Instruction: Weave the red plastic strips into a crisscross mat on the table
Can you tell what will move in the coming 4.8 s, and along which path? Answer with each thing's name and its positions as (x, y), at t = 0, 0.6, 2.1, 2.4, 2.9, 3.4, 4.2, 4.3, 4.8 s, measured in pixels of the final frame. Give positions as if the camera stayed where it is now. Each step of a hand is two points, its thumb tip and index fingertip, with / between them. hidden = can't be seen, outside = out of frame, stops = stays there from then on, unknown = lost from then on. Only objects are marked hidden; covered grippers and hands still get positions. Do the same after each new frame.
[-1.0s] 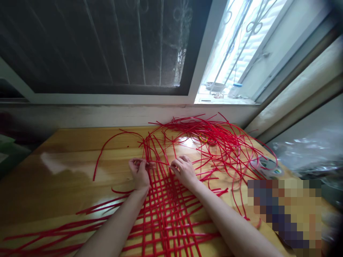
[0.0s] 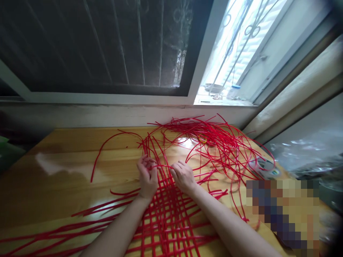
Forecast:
red plastic strip: (163, 166) (172, 163) (165, 169) (173, 160) (173, 160) (172, 160) (170, 166) (165, 168) (158, 168)
left hand: (155, 165)/(149, 158) (166, 171)/(167, 167) (161, 167)/(162, 157) (155, 165)/(152, 159) (161, 169)/(157, 162) (162, 172)/(165, 167) (155, 161)/(154, 157) (152, 161)/(152, 158) (155, 163)/(156, 159)
right hand: (171, 168)/(170, 173) (173, 161)/(169, 163) (166, 173)/(164, 171) (170, 164)/(170, 169) (170, 165)/(170, 170) (170, 164)/(170, 171) (173, 162)/(170, 165) (170, 167)/(170, 167) (161, 174)/(159, 172)

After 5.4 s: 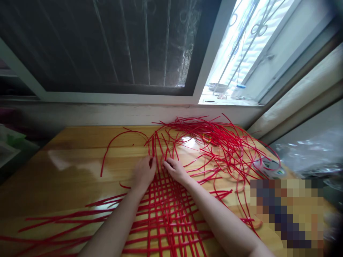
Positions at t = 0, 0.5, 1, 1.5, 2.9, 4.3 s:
red plastic strip: (161, 163) (162, 164) (162, 158) (155, 166) (160, 163) (150, 173)
left hand: (154, 160)/(155, 161) (157, 164)/(156, 165) (157, 161)/(156, 153) (147, 163)/(143, 157) (154, 164)/(151, 161) (131, 154)/(139, 153)
right hand: (164, 163)/(167, 169) (163, 159)/(163, 168) (164, 156)/(162, 162) (158, 170)/(157, 170) (161, 162)/(161, 171) (155, 175)/(153, 174)

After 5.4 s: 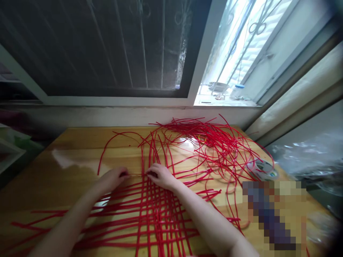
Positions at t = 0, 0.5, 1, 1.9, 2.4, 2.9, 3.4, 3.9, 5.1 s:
red plastic strip: (139, 175) (133, 177) (136, 177) (146, 172) (159, 169) (154, 169) (156, 169) stops
right hand: (149, 175)/(146, 174) (150, 175)/(147, 173) (150, 176)/(146, 174) (163, 176)/(164, 162) (171, 177)/(166, 165) (175, 177)/(168, 163) (175, 179)/(171, 165) (176, 175)/(171, 162) (176, 168)/(175, 167)

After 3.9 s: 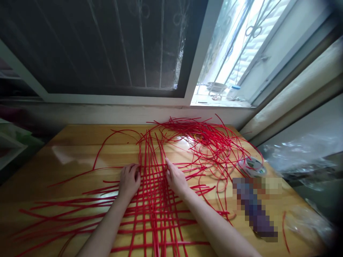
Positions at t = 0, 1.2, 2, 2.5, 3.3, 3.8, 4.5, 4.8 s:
red plastic strip: hidden hidden hidden hidden hidden hidden (176, 156) (154, 182)
left hand: (138, 173)/(140, 166) (140, 169)/(140, 168) (137, 171)/(137, 166) (146, 179)/(150, 174) (135, 217)/(144, 187) (143, 201)/(150, 179) (168, 173)/(166, 160) (165, 173)/(165, 160)
right hand: (171, 171)/(167, 159) (171, 164)/(171, 164) (172, 165)/(173, 167) (169, 174)/(167, 168) (177, 200)/(167, 181) (185, 170)/(180, 161) (177, 157)/(175, 158) (160, 182)/(160, 184)

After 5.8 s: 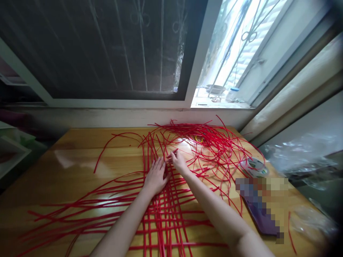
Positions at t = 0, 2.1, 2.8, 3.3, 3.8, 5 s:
left hand: (170, 174)/(167, 161) (167, 165)/(164, 159) (167, 161)/(163, 157) (164, 168)/(168, 161) (165, 164)/(169, 158) (159, 163)/(160, 161)

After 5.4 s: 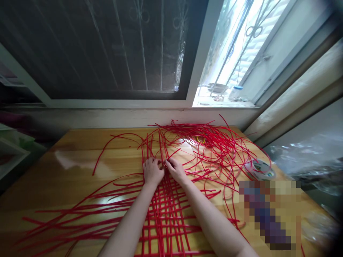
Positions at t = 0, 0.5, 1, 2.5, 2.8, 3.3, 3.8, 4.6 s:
red plastic strip: (169, 158) (169, 158) (168, 159) (162, 163) (162, 163) (157, 163) stops
left hand: (163, 165)/(161, 162) (163, 165)/(159, 163) (159, 166)/(162, 165) (153, 167)/(154, 165) (156, 169)/(157, 166) (157, 169)/(155, 164) (154, 168)/(155, 166) (155, 167)/(153, 161)
right hand: (167, 161)/(166, 165) (168, 160)/(166, 163) (168, 159)/(166, 163) (162, 162)/(160, 165) (164, 160)/(161, 165) (157, 163)/(159, 170) (159, 160)/(156, 163) (160, 160)/(157, 164)

